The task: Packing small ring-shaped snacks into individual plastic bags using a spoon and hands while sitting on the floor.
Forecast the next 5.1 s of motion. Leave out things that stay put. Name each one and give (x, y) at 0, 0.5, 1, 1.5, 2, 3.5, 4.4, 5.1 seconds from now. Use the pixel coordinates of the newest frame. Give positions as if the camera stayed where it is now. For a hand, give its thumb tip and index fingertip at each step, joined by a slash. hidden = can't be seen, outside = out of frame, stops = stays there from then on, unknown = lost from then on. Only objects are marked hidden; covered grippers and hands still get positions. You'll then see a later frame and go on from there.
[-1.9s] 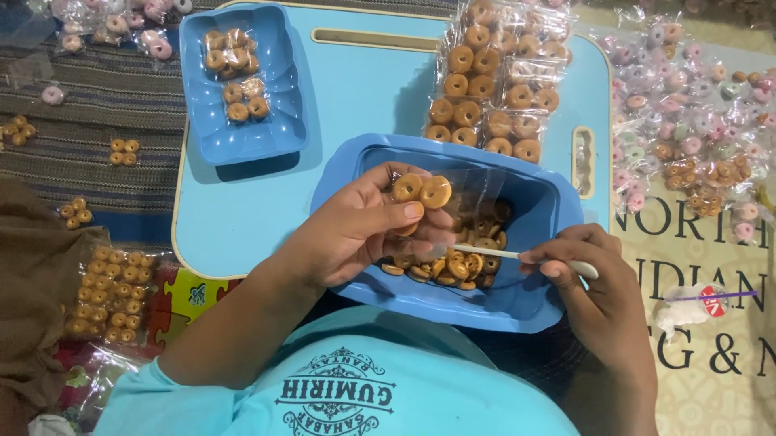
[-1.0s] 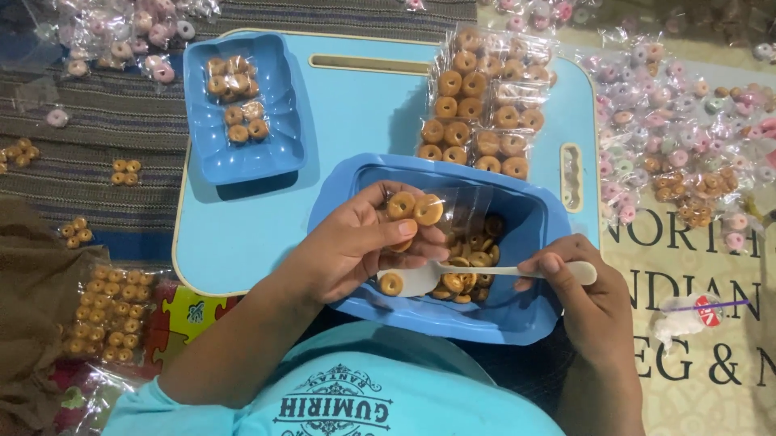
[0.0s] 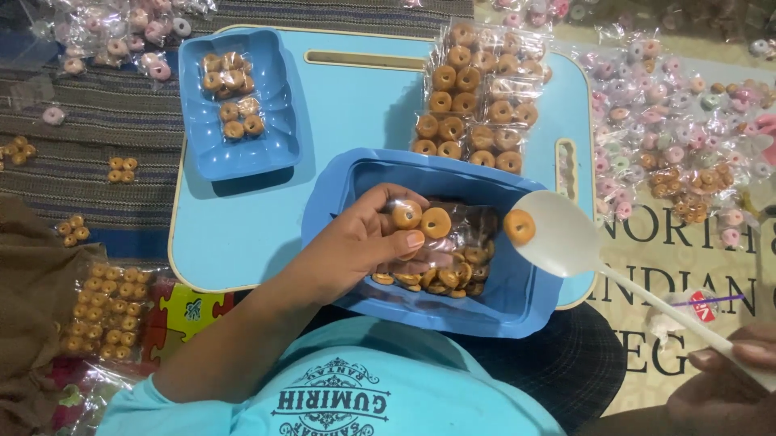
white plastic spoon: (624, 285) (571, 302) (574, 299) (574, 299) (594, 297) (599, 279) hidden hidden
small clear bag of ring snacks: (430, 231) (431, 236) (430, 232) (431, 238) (432, 235) (418, 230) (437, 247) (446, 231)
left hand: (416, 238)/(427, 205) (421, 243)/(430, 210) (417, 235)/(429, 202) (420, 244)/(430, 207) (417, 244)/(430, 209) (416, 249)/(427, 206) (429, 278)/(429, 238) (450, 242)/(447, 239)
right hand: (752, 360)/(727, 338) (653, 389)/(674, 352) (691, 413)/(669, 372) (669, 423)/(648, 389) (682, 383)/(703, 397) (728, 322)/(745, 325) (448, 283)/(453, 251) (456, 248)/(465, 229)

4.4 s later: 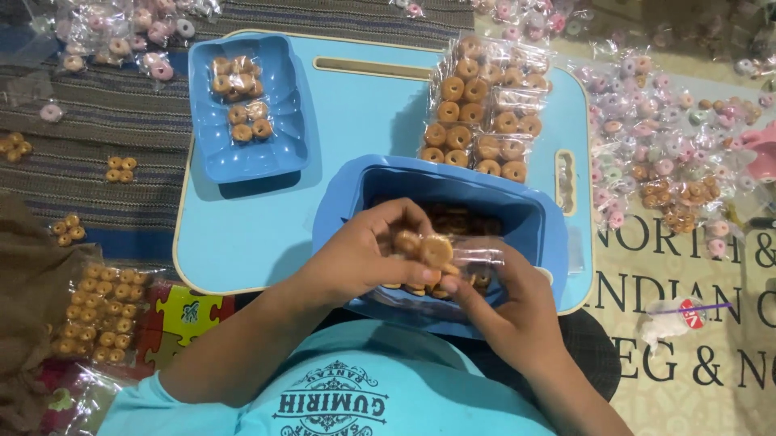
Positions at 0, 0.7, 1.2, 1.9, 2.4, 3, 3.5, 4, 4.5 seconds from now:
white plastic spoon: hidden hidden (470, 235) (443, 253) stops
small clear bag of ring snacks: (436, 251) (445, 235) (427, 227) (371, 197) (339, 193) (282, 208) hidden hidden hidden
light blue lap table: (386, 170) (386, 170) (386, 170) (386, 170) (386, 170) (396, 173) (393, 176) (396, 175) (403, 175)
left hand: (428, 281)/(429, 242) (448, 246)/(445, 243) (428, 242)/(428, 230) (381, 199)/(374, 193) (329, 188)/(336, 181) (272, 203)/(292, 183) (287, 207)/(296, 212) (290, 207)/(297, 211) (295, 217)/(317, 204)
right hand: (446, 286)/(452, 255) (454, 252)/(462, 234) (487, 257)/(490, 233) (540, 230)/(534, 207) (621, 243)/(582, 197) (629, 280)/(611, 253) (602, 273)/(604, 255) (595, 275)/(602, 257) (595, 270)/(599, 252)

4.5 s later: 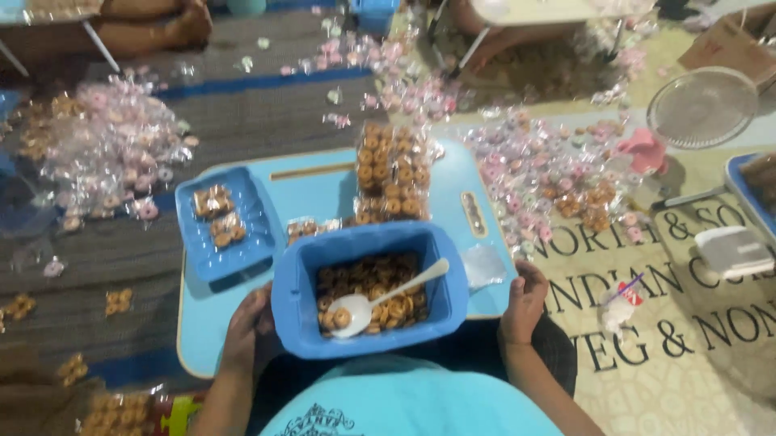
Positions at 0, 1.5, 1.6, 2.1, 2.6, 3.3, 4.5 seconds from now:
small clear bag of ring snacks: hidden (375, 296) (374, 300) (382, 305) (387, 309) (389, 314) (383, 333)
left hand: (260, 298)/(278, 284) (382, 310)/(379, 294) (383, 320)/(379, 291) (372, 308)/(382, 294) (371, 311)/(380, 296) (371, 324)/(385, 305) (362, 326)/(384, 306)
right hand: (517, 279)/(523, 265) (398, 307)/(397, 292) (401, 306)/(395, 295) (401, 314)/(395, 295) (406, 313)/(398, 301) (414, 324)/(399, 305) (425, 335)/(403, 320)

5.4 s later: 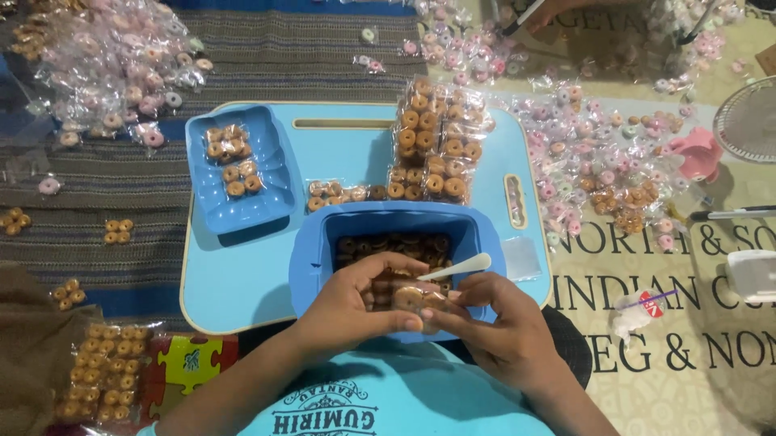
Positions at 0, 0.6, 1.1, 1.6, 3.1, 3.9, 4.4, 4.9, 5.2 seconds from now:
small clear bag of ring snacks: (421, 300) (419, 297) (421, 293) (422, 291) (397, 283) (224, 178) (234, 179) (231, 171) (233, 172)
left hand: (417, 332)/(425, 269) (412, 314)/(418, 273) (406, 303)/(411, 272) (405, 297)/(410, 276) (374, 270)/(386, 264) (199, 174)/(196, 169) (243, 186)/(230, 166) (261, 188)/(252, 171) (256, 188)/(248, 169)
right hand: (448, 326)/(426, 316) (440, 315)/(440, 287) (438, 308)/(442, 294) (443, 311)/(446, 286) (448, 295)/(446, 290) (450, 297)/(450, 291) (540, 251)/(539, 237) (508, 261)/(505, 250) (520, 253)/(522, 246)

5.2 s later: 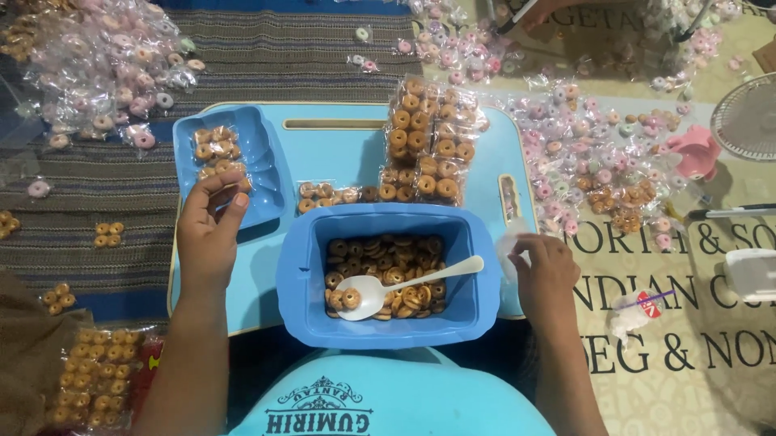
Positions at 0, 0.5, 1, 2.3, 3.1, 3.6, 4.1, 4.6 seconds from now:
small empty clear plastic bag: (514, 246) (519, 251) (511, 254) (574, 250) (403, 292) (411, 310) stops
left hand: (246, 193)/(238, 175) (236, 195)/(228, 178) (232, 197)/(225, 178) (256, 228)/(263, 202) (406, 315)/(405, 287) (417, 332)/(417, 274) (404, 306)/(410, 294) (404, 300)/(405, 301)
right hand: (513, 254)/(515, 247) (515, 270)/(519, 258) (499, 274)/(505, 261) (564, 250)/(579, 249) (414, 358)/(409, 306) (427, 321)/(434, 276) (448, 319)/(461, 277) (444, 313)/(461, 271)

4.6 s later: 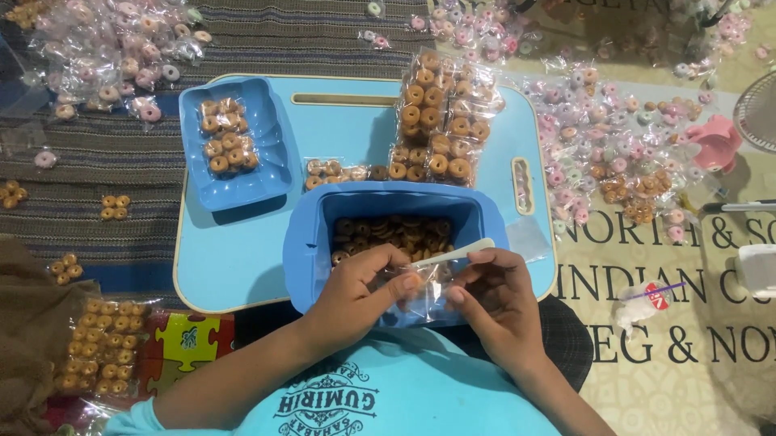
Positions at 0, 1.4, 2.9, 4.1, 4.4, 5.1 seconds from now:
white plastic spoon: (424, 262) (398, 261) (417, 243) (402, 258) (404, 259) (423, 255)
small empty clear plastic bag: (427, 292) (354, 214) (360, 220) stops
left hand: (414, 282)/(416, 283) (320, 208)/(333, 218) stops
right hand: (454, 297)/(474, 255) (469, 267)/(453, 260) (499, 263)/(488, 250) (479, 273)/(465, 263) (476, 265)/(462, 259) (505, 254)/(492, 253)

